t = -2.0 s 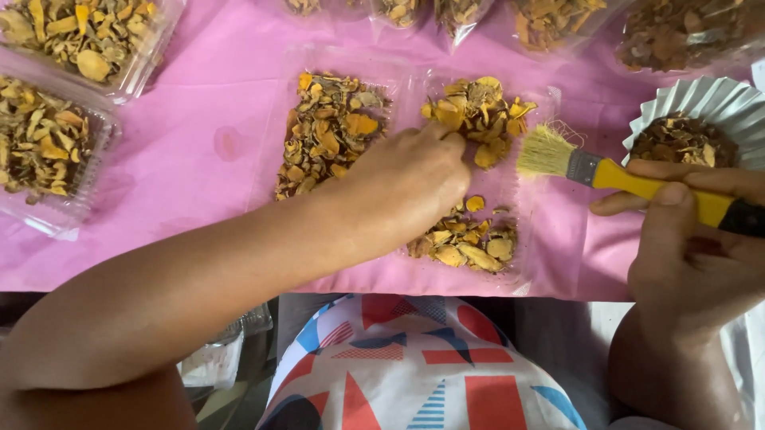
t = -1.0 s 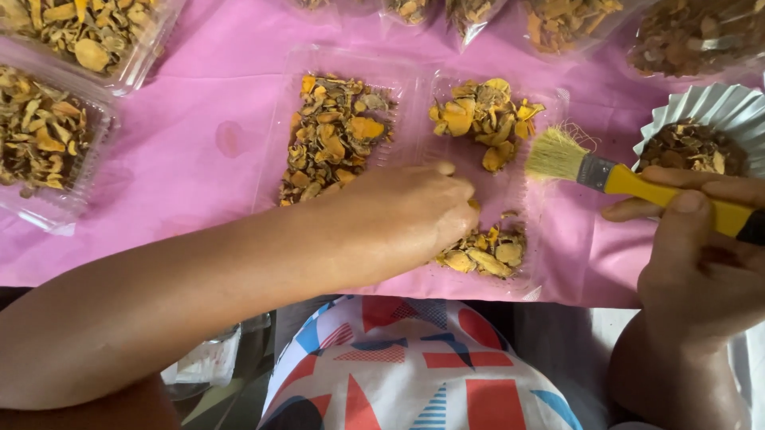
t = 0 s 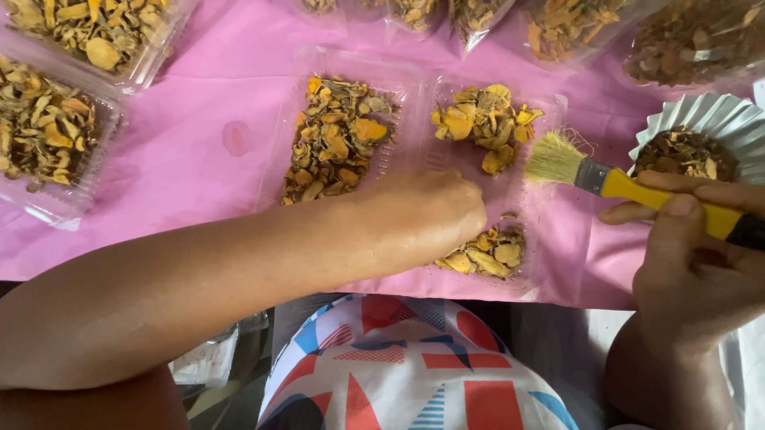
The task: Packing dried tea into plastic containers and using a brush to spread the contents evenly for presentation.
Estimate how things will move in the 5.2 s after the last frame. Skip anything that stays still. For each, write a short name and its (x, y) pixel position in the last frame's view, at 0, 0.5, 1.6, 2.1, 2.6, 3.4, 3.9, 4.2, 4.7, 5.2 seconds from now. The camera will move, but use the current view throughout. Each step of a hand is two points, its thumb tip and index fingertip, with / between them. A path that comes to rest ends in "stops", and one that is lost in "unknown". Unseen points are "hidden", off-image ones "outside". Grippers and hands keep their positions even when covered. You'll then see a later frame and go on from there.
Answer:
yellow-handled paintbrush: (641, 193) (646, 205) (633, 219) (644, 211) (632, 195) (633, 195) (633, 195) (632, 196) (639, 211) (621, 260)
left hand: (424, 216)/(429, 236) (445, 219)/(449, 221) (494, 159)/(496, 149) (430, 97)/(444, 109) (460, 155)/(466, 170) (480, 243)/(491, 254) (472, 252)/(476, 263) (456, 249)/(456, 261) (469, 226)/(464, 232) (481, 211)/(492, 217)
right hand: (690, 197)/(695, 188) (707, 222)/(704, 211) (736, 231)/(668, 241) (728, 219)/(683, 247) (679, 198)/(682, 189) (681, 197)/(686, 188) (681, 195)/(688, 188) (678, 198)/(679, 190) (694, 215)/(681, 213) (693, 277)/(692, 260)

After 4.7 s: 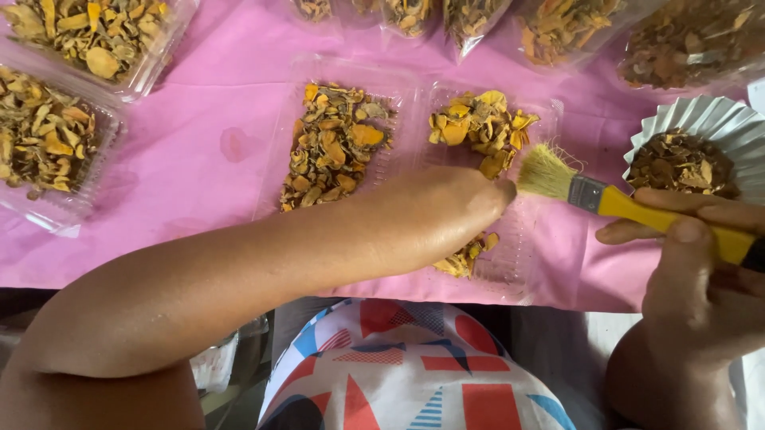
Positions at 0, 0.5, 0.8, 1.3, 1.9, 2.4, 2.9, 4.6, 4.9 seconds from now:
yellow-handled paintbrush: (636, 213) (619, 262) (616, 237) (632, 254) (617, 266) (625, 279) (685, 222) outside (706, 242)
small bunch of dried yellow tea slices: hidden (483, 193) (491, 191) (497, 189) (488, 189) (491, 195) (520, 107) hidden hidden
left hand: (467, 229)/(462, 235) (479, 214)/(490, 220) (491, 213)/(501, 213) (495, 185)/(502, 182) (490, 195)/(499, 186) (491, 210)/(504, 207) (500, 132)/(529, 122) (571, 209)/(570, 229) (567, 186)/(577, 192)
right hand: (691, 217)/(678, 214) (691, 279)/(689, 262) (709, 239)/(675, 247) (709, 277)/(653, 278) (710, 280)/(648, 277) (715, 287)/(670, 297) outside/(732, 235) outside (741, 324)/(710, 305)

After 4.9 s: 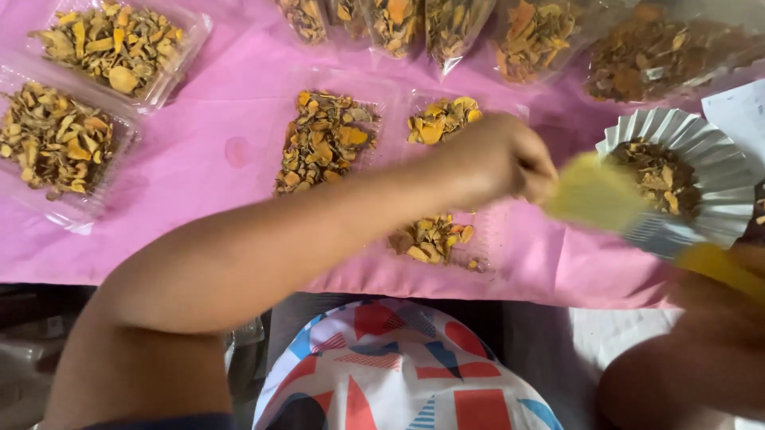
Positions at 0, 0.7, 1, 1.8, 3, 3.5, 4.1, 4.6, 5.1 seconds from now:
yellow-handled paintbrush: (681, 247) (641, 220) (601, 226) (597, 223) (599, 226) (609, 238) (583, 260) (595, 247) (624, 228)
small bunch of dried yellow tea slices: hidden hidden hidden hidden hidden (453, 217) (456, 197) (467, 184) (476, 187)
left hand: (546, 192)/(556, 198) (456, 114)/(429, 122) (449, 218)/(454, 226) (400, 234)/(405, 248) (413, 224)/(418, 232) (433, 222)/(452, 230) (460, 213)/(469, 196) (468, 184)/(473, 165) (475, 185)/(478, 170)
right hand: (716, 324)/(689, 307) (722, 235)/(682, 249) (637, 220)/(623, 219) (623, 213)/(630, 213) (633, 223)/(636, 216) (666, 243)/(647, 253) (663, 274)/(614, 258) (672, 233)/(649, 262) (700, 244)/(634, 273)

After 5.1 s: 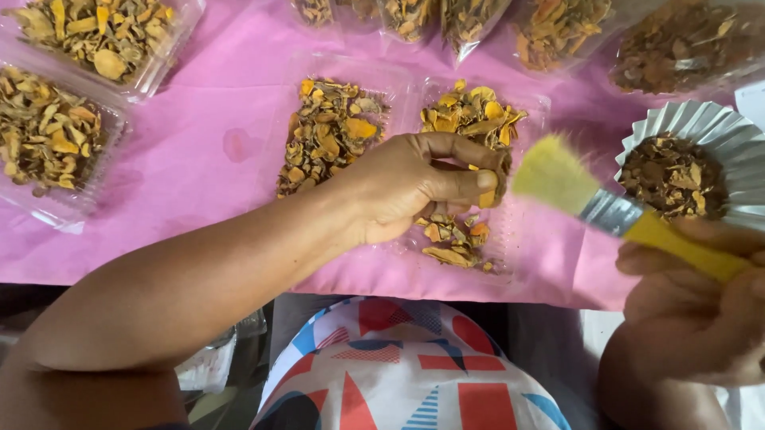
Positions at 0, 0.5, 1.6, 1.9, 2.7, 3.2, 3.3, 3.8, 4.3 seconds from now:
yellow-handled paintbrush: (651, 234) (618, 261) (620, 230) (613, 226) (612, 227) (629, 297) (594, 296) (624, 274) (628, 258)
small bunch of dried yellow tea slices: (493, 186) (483, 172) hidden hidden hidden hidden hidden hidden hidden
small bunch of dried yellow tea slices: hidden hidden hidden hidden hidden (467, 221) (470, 219) (486, 196) (483, 175)
left hand: (492, 186)/(494, 167) (485, 169)/(492, 149) (486, 177)/(470, 191) (436, 247)/(438, 257) (447, 259)/(437, 259) (429, 212)/(431, 227) (446, 230)/(470, 232) (481, 229)/(478, 219) (481, 208)/(485, 199)
right hand: (737, 255)/(660, 281) (705, 254)/(657, 277) (670, 237)/(662, 231) (647, 224)/(653, 219) (649, 225)/(663, 221) (706, 291)/(643, 300) (685, 283)/(681, 284) (716, 286)/(644, 286) (693, 272)/(641, 266)

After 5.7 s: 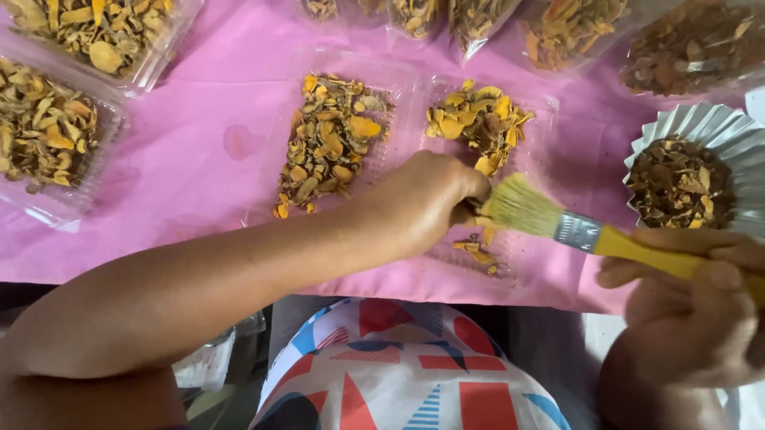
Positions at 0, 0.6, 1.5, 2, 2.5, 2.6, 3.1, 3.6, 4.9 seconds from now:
yellow-handled paintbrush: (628, 248) (634, 238) (657, 236) (647, 237) (624, 224) stops
small bunch of dried yellow tea slices: (483, 213) (493, 187) hidden hidden hidden hidden hidden hidden hidden
left hand: (451, 214)/(470, 227) (485, 219)/(490, 204) (457, 104)/(467, 121) (451, 140)/(460, 161) (457, 248)/(454, 262) (467, 268)/(467, 277) (470, 281)/(456, 288) (401, 236)/(407, 242) (423, 240)/(433, 253)
right hand: (720, 262)/(664, 278) (719, 236)/(681, 241) (760, 265)/(698, 249) (736, 257)/(684, 270) (664, 222)/(665, 220) (662, 224)/(673, 220) (660, 226)/(660, 220) (660, 223)/(659, 221) (660, 219)/(648, 224)

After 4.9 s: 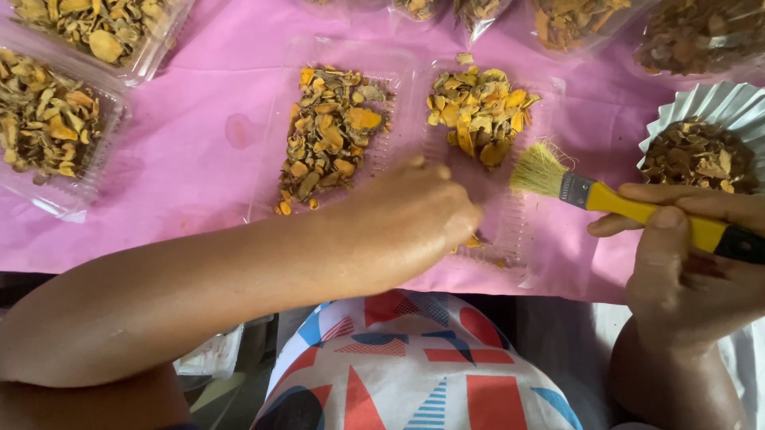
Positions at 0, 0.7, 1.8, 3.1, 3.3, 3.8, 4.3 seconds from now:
yellow-handled paintbrush: (631, 209) (626, 209) (641, 238) (624, 219) (617, 219) stops
left hand: (424, 226)/(435, 240) (435, 251)/(432, 264) (466, 228)/(487, 214) (450, 126)/(458, 138) (431, 189)/(442, 208) (414, 244)/(415, 265) (467, 265)/(450, 277)
right hand: (672, 200)/(659, 206) (670, 203)/(680, 196) (735, 262)/(667, 240) (679, 219)/(678, 220) (666, 220)/(670, 217) (660, 221)/(666, 218) (655, 219)/(650, 215)

